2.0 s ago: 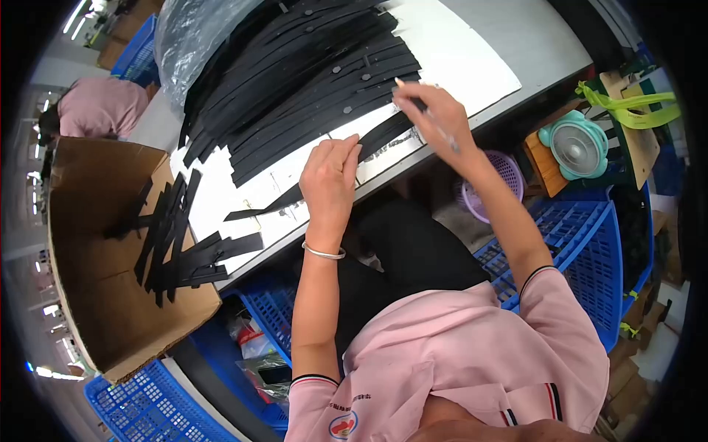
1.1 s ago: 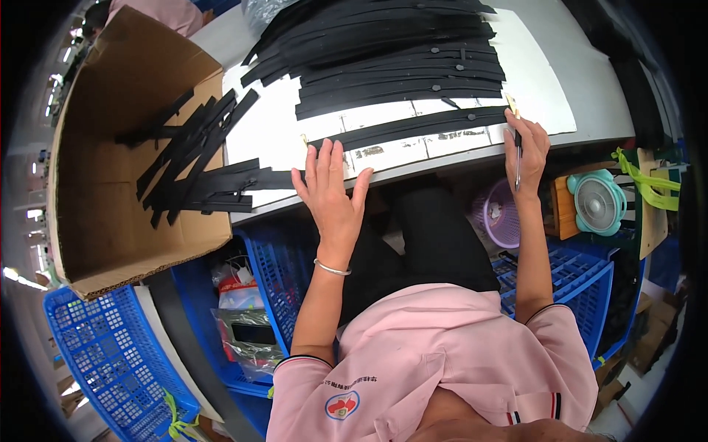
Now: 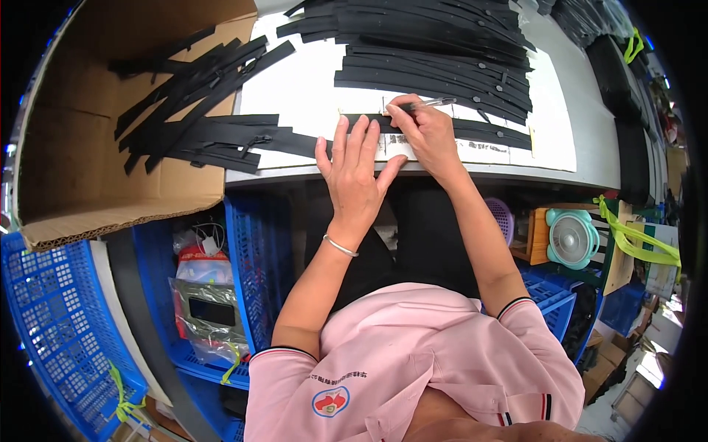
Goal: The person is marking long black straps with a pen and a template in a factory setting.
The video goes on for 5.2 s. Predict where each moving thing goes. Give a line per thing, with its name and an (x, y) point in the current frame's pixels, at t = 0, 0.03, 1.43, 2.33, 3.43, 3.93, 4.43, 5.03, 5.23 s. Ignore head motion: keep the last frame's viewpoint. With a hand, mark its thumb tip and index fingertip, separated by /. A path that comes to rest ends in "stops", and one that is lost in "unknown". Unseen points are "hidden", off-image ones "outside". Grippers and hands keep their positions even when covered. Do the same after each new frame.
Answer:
clear ballpoint pen: (420, 105) (420, 105) (485, 112) (471, 113) (523, 121) (522, 124) (539, 138) (529, 140) (532, 143)
black zipper strap: (438, 127) (439, 127) (440, 128) (437, 129) (433, 130) (431, 117) (428, 106) (433, 86) (435, 88)
left hand: (399, 160)/(374, 126) (399, 160)/(374, 126) (434, 171)/(419, 126) (434, 168)/(426, 132) (493, 140)/(493, 134) unknown
right hand: (392, 110)/(393, 115) (391, 110)/(393, 115) (461, 109)/(457, 113) (456, 122)/(452, 127) (506, 119)/(502, 122) (507, 126)/(501, 130) (517, 127)/(512, 125) (511, 123)/(510, 114) (513, 124)/(513, 114)

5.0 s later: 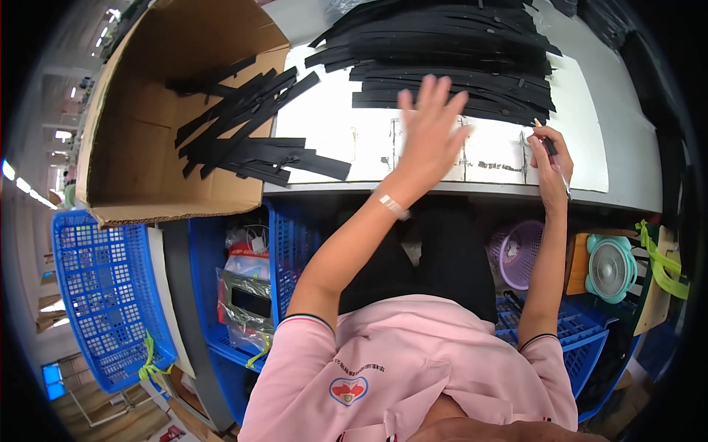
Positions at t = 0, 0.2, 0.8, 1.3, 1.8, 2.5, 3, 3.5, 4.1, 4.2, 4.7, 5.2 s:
clear ballpoint pen: (553, 157) (557, 160) (550, 174) (537, 200) (554, 195) (444, 126) (433, 131) (430, 134) (505, 133) (504, 133) (500, 136) (510, 139)
black zipper strap: (277, 156) (281, 155) (375, 146) (450, 141) (455, 145) stops
left hand: (463, 131)/(461, 97) (335, 182)/(348, 147) (438, 148)/(443, 137) (452, 156)/(459, 141) (403, 174)/(386, 142) (412, 174)/(394, 143) (413, 174)/(393, 144) (412, 174)/(392, 144) (412, 175)/(392, 143) (426, 176)/(407, 142) (461, 182)/(453, 152) (457, 181)/(452, 151)
right hand: (533, 139)/(533, 130) (535, 141)/(536, 130) (537, 143)/(537, 133) (530, 175)/(539, 156) (549, 175)/(552, 159) (414, 127)/(414, 131) (405, 130)/(409, 132) (405, 140)/(409, 145) (478, 127)/(475, 135) (478, 127)/(475, 134) (473, 132)/(473, 140) (482, 140)/(477, 150)

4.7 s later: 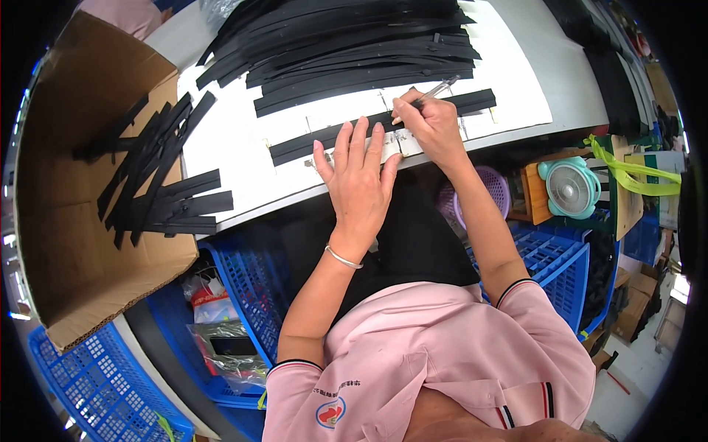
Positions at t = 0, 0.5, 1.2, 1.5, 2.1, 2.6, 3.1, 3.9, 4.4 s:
clear ballpoint pen: (426, 98) (439, 99) (487, 85) (478, 87) (476, 89) (504, 98) (503, 93) (497, 106) (481, 148)
black zipper strap: (383, 123) (382, 121) (383, 123) (384, 125) (384, 124) (381, 113) (377, 90) stops
black zipper strap: (166, 161) (166, 161) (166, 161) (166, 161) (166, 161) (166, 161) (166, 161) (306, 144) (377, 117)
left hand: (397, 159)/(380, 130) (393, 159)/(378, 129) (423, 141)/(417, 116) (443, 121)/(442, 107) (443, 119)/(444, 109) (434, 133)/(424, 104) (284, 105)/(278, 89) (374, 113)/(375, 105) (392, 124)/(393, 109)
right hand: (396, 103)/(397, 111) (408, 109)/(405, 120) (462, 81)/(454, 92) (454, 86)/(454, 99) (454, 94)/(453, 105) (475, 92)/(468, 100) (473, 89)/(466, 98) (474, 85)/(466, 77) (466, 127)/(473, 107)

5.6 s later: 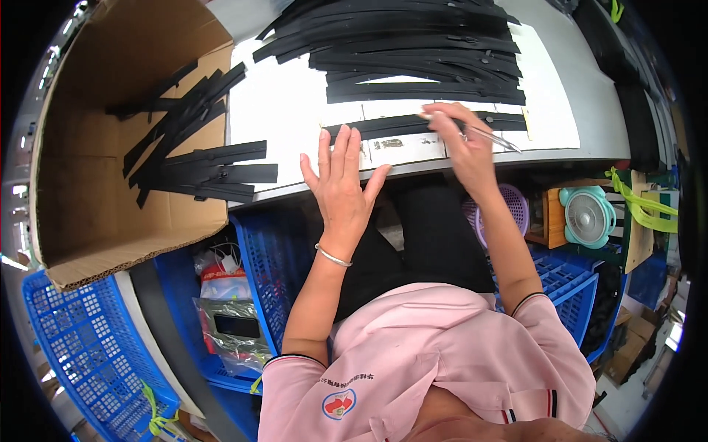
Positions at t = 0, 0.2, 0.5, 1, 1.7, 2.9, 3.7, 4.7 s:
clear ballpoint pen: (470, 130) (411, 106) (406, 108) (403, 113) (475, 105) (469, 110) (519, 107) (513, 107)
right hand: (435, 116)/(427, 111) (379, 110)/(379, 118) (373, 114)/(377, 121) (372, 122)/(376, 131) (446, 101)/(444, 114) (447, 114)/(444, 126) (500, 99)/(494, 111) (496, 109)/(492, 116)

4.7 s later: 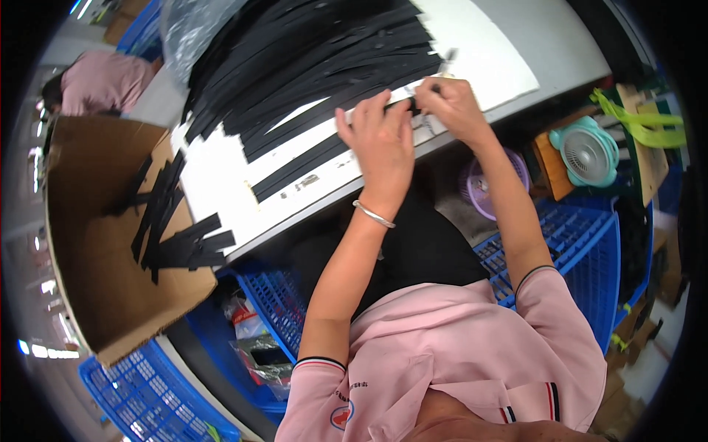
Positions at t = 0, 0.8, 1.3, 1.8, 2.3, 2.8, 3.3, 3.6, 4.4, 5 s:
clear ballpoint pen: (438, 77) (470, 72) (465, 75) (428, 160) (476, 147) (486, 130) (464, 132) (350, 132) (319, 138) (352, 121)
black zipper strap: (346, 140) (340, 113) stops
black zipper strap: (184, 238) (186, 236) (229, 197) (321, 157) (339, 142) (332, 152) (309, 165) (304, 168) (300, 172) (312, 164)
left hand: (405, 120)/(404, 105) (226, 218)/(220, 198) (274, 172)/(268, 161) (382, 139)/(374, 120) (346, 180)/(318, 153) (327, 197)/(291, 174) (331, 193)/(294, 172) (332, 191)/(294, 171) (334, 191)/(286, 174) (332, 193)/(286, 175)
right hand: (418, 90)/(420, 98) (438, 75)/(433, 86) (430, 75)/(422, 82) (415, 139)/(409, 119) (457, 126)/(458, 94) (468, 109)/(462, 90) (435, 111)/(427, 90) (310, 144)/(306, 139) (295, 159)/(304, 162) (322, 139)/(324, 147)

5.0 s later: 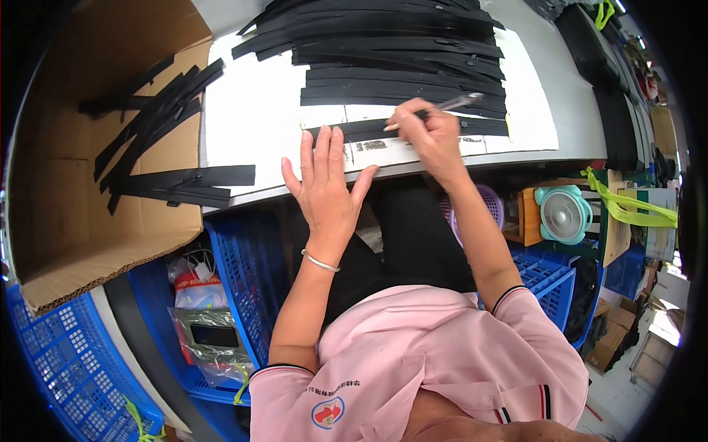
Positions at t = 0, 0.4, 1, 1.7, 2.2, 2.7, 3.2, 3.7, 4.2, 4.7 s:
clear ballpoint pen: (434, 110) (460, 107) (449, 110) (462, 121) (491, 174) (487, 174) (513, 144) (495, 122) (499, 123) (510, 129)
black zipper strap: (408, 127) (409, 127) (409, 127) (412, 127) (420, 125) (426, 125) (422, 128) (412, 129) (414, 129) (414, 95)
left hand: (373, 169)/(337, 132) (371, 169)/(335, 133) (413, 136)/(409, 126) (410, 136)/(407, 131) (419, 127)/(418, 121) (460, 89)/(455, 86) (464, 133)/(464, 129) (465, 134)/(465, 129) (465, 132)/(464, 128) (455, 106)/(460, 59)
right hand: (398, 113)/(392, 121) (432, 103)/(427, 110) (424, 106)/(426, 112) (434, 122)/(432, 126) (479, 143)/(488, 129) (476, 145)/(485, 130) (489, 126)/(490, 119) (476, 114)/(480, 130) (479, 122)/(477, 129) (488, 123)/(482, 130)

